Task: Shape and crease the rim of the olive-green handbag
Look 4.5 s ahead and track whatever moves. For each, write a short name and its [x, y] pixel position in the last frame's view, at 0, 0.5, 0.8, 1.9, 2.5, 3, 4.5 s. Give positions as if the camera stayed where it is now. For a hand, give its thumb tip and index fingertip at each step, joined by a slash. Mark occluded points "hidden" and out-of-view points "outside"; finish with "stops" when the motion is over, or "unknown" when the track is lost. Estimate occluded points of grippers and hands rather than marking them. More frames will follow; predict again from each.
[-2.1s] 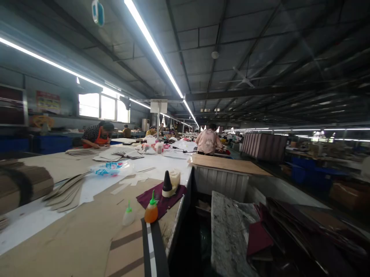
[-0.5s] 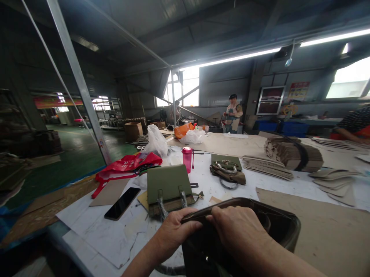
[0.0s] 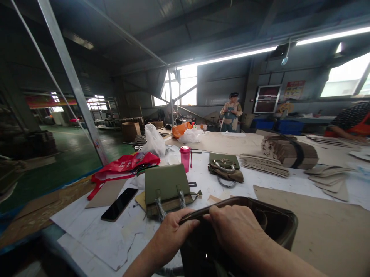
open olive-green handbag: [236, 240] [236, 241] [236, 241] [238, 244] [238, 245] [243, 247] outside
left hand: [199, 221]/[204, 218] [200, 221]/[207, 217] [199, 225]/[203, 210] [203, 224]/[207, 226] [205, 227]/[206, 237] [210, 231]/[213, 235] [226, 237]/[221, 251]
right hand: [210, 213]/[215, 223] [211, 214]/[215, 223] [212, 216]/[216, 225] [214, 219]/[217, 227] [216, 219]/[220, 228] [218, 223]/[221, 231] [249, 220]/[250, 219]

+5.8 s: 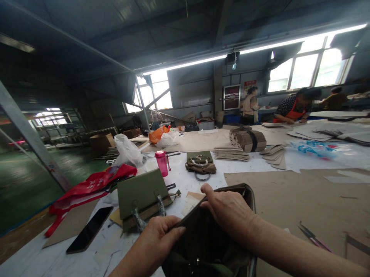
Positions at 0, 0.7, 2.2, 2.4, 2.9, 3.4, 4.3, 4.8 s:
open olive-green handbag: [209, 239] [214, 224] [230, 224] [230, 224] [237, 225] [230, 227] [221, 239] [218, 242]
left hand: [188, 228]/[187, 242] [208, 211]/[209, 221] [211, 212]/[210, 226] [211, 214]/[212, 229] [221, 214]/[223, 226] [222, 201]/[231, 207] [197, 210]/[205, 224] [196, 218]/[206, 230]
right hand: [205, 202]/[202, 188] [212, 204]/[211, 206] [226, 194]/[228, 194] [228, 195]/[225, 185] [230, 201]/[229, 205] [243, 207]/[231, 188] [251, 222]/[230, 194] [229, 215]/[225, 216]

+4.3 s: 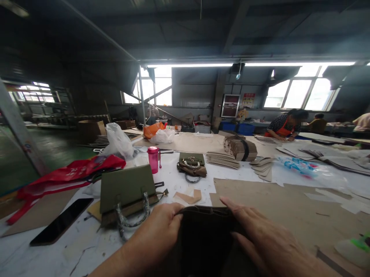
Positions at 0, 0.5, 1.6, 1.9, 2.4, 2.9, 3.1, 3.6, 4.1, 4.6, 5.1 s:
open olive-green handbag: [207, 245] [203, 248] [199, 233] [200, 233] [202, 233] [202, 235] [201, 237] [207, 237] [209, 241] [222, 243] [221, 237]
left hand: [186, 213]/[192, 227] [184, 220]/[193, 234] [192, 220]/[204, 214] [192, 217]/[203, 223] [193, 217]/[193, 231] [195, 223]/[183, 237] [194, 218]/[186, 237] [203, 217]/[211, 231] [203, 218]/[210, 228] [205, 213]/[209, 227] [205, 212]/[207, 225]
right hand: [238, 230]/[221, 199] [217, 221]/[213, 221] [212, 208]/[211, 211] [213, 209]/[211, 211] [214, 209]/[212, 209] [212, 212]/[211, 213] [211, 212]/[210, 212] [215, 214]/[215, 215] [220, 223]/[218, 213] [239, 230]/[234, 233] [240, 227]/[241, 238]

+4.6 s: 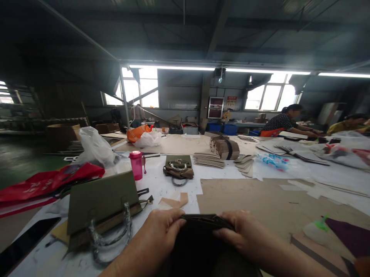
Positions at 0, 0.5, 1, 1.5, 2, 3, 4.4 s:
open olive-green handbag: [201, 249] [201, 242] [201, 236] [202, 237] [202, 238] [205, 235] [190, 244]
left hand: [184, 219]/[189, 234] [184, 218]/[188, 232] [184, 216]/[187, 229] [184, 214]/[188, 227] [185, 213]/[185, 227] [190, 208]/[196, 215] [177, 214]/[184, 223]
right hand: [218, 231]/[214, 235] [219, 228]/[221, 240] [220, 224]/[224, 237] [218, 221]/[210, 219] [215, 220]/[223, 232] [214, 211]/[210, 217] [198, 213]/[193, 214]

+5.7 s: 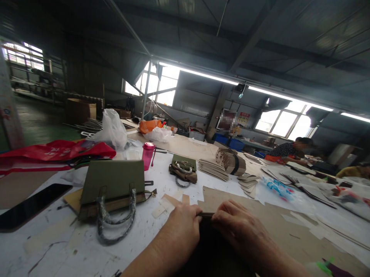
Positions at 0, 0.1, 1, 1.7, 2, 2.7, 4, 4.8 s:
open olive-green handbag: [210, 249] [211, 249] [212, 247] [212, 246] [213, 245] [217, 245] [268, 269] [250, 265]
left hand: [200, 218]/[207, 225] [201, 218]/[208, 224] [202, 217]/[209, 225] [204, 217]/[211, 226] [205, 216]/[211, 227] [205, 221]/[207, 235] [243, 216]/[240, 224] [236, 220]/[248, 228]
right hand: [218, 223]/[214, 227] [220, 224]/[217, 225] [219, 219]/[215, 225] [220, 217]/[218, 220] [221, 218]/[219, 220] [220, 219]/[223, 231] [270, 237]/[260, 236] [244, 240]/[240, 233]

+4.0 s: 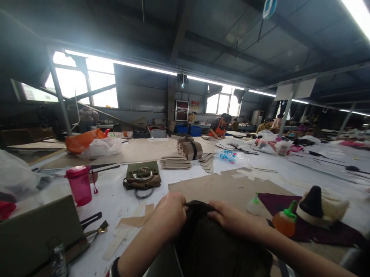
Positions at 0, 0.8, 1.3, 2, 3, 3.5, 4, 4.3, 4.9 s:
open olive-green handbag: [211, 246] [195, 257] [204, 261] [203, 257] [182, 259] [169, 271] [165, 268] [162, 264] [149, 269]
left hand: [186, 209]/[185, 218] [179, 219]/[192, 219] [200, 209]/[204, 208] [198, 210]/[203, 211] [173, 213]/[177, 214] [171, 212]/[175, 208] [169, 214]/[172, 215] [165, 222]/[168, 220] [142, 228]/[145, 231]
right hand: [211, 213]/[205, 216] [189, 234]/[186, 228] [229, 262]/[218, 253] [214, 233]/[209, 234] [189, 230]/[190, 240] [191, 222]/[187, 231] [174, 223]/[178, 231] [170, 221]/[182, 231] [152, 228]/[147, 229]

